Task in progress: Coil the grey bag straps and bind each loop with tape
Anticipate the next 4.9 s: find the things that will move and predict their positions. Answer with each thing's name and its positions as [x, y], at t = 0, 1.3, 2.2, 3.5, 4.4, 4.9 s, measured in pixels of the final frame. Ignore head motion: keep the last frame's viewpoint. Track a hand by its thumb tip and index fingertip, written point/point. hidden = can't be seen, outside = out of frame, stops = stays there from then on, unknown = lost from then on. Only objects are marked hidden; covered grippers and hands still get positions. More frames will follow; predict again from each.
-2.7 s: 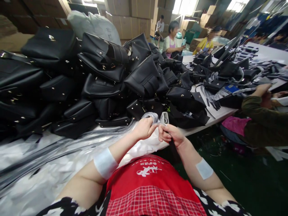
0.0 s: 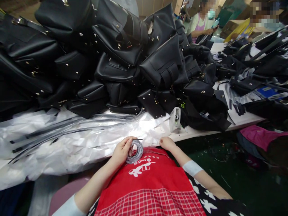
grey plastic-sleeved bag strap: [135, 152] [140, 146] [140, 148] [147, 149] [149, 139] [153, 140]
small white binding strip: hidden [145, 141] [143, 140] [149, 137] [150, 134] [154, 136]
left hand: [134, 139]/[137, 139] [136, 130]/[145, 136] [141, 137]/[147, 136] [149, 142]/[147, 136] [152, 135]/[150, 132] [155, 137]/[154, 133]
right hand: [160, 142]/[161, 142] [149, 144]/[148, 144] [143, 140]/[145, 141] [148, 138]/[149, 140] [181, 121]/[180, 120] [178, 128]/[177, 129]

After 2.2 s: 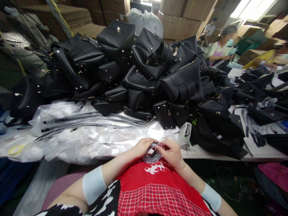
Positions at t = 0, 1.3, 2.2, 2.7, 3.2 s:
grey plastic-sleeved bag strap: [152, 154] [159, 155] [162, 147] [166, 148] [164, 144]
small white binding strip: [155, 146] [162, 145] [163, 142] [166, 145] [167, 141]
left hand: [154, 142]/[159, 144] [162, 149]/[160, 143] [166, 143]/[163, 140] [168, 145]/[166, 142] [170, 145]/[166, 140]
right hand: [156, 146]/[157, 147] [161, 145]/[161, 147] [193, 137]/[191, 136] [188, 143]/[186, 144] [184, 147]/[181, 149]

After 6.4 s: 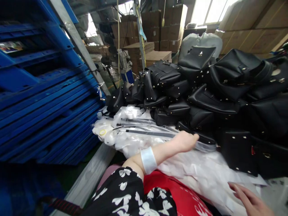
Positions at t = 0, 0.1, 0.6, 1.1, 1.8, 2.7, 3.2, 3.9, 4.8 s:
grey plastic-sleeved bag strap: [173, 137] [183, 159] hidden outside outside [254, 184] [259, 210] [228, 162] [238, 177]
left hand: [194, 143]/[195, 142] [230, 187]/[229, 189] outside [213, 209]/[199, 199] [185, 185]/[175, 187] [219, 154]/[222, 156] [280, 208]/outside [228, 125]/[231, 127] [246, 161]/[249, 181]
right hand: [231, 184]/[224, 181] [230, 170]/[214, 171] unknown

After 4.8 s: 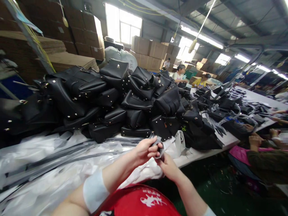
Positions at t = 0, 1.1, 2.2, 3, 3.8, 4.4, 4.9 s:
grey plastic-sleeved bag strap: [158, 148] [157, 153] [145, 141] [144, 145] [152, 137] [154, 159] [145, 157]
left hand: [157, 136]/[161, 147] [155, 139]/[158, 151] [147, 135]/[150, 137] [150, 143]/[152, 142] [147, 123]/[155, 129] [155, 157]/[149, 168] [144, 141]/[144, 157]
right hand: [155, 159]/[152, 156] [157, 156]/[155, 151] [151, 169]/[149, 173] [146, 179]/[142, 186] [153, 158]/[150, 164] [158, 159]/[159, 159] [147, 154]/[144, 153]

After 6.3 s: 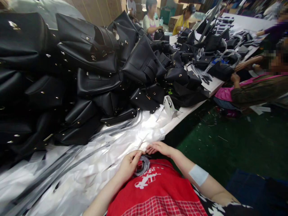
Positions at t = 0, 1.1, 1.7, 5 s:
grey plastic-sleeved bag strap: [142, 166] [130, 171] [111, 191] [161, 149]
left hand: [142, 153]/[145, 155] [126, 157]/[131, 159] [102, 180]/[112, 176] [163, 138]/[158, 143]
right hand: [149, 145]/[148, 149] [141, 131]/[140, 127] [118, 145]/[116, 145] [169, 123]/[169, 123]

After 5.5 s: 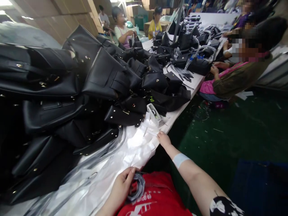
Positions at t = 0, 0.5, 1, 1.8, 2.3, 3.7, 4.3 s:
grey plastic-sleeved bag strap: [136, 187] [131, 192] [131, 193] [130, 193] [126, 197] outside outside
left hand: [136, 168]/[139, 172] [130, 172]/[135, 177] [130, 172]/[134, 176] [128, 174]/[133, 178] [123, 176]/[130, 181] [96, 209]/[111, 197] [95, 213]/[110, 204]
right hand: [158, 136]/[157, 136] [158, 137]/[158, 138] [159, 135]/[159, 136] [155, 133]/[156, 132] [156, 128]/[156, 129] outside outside

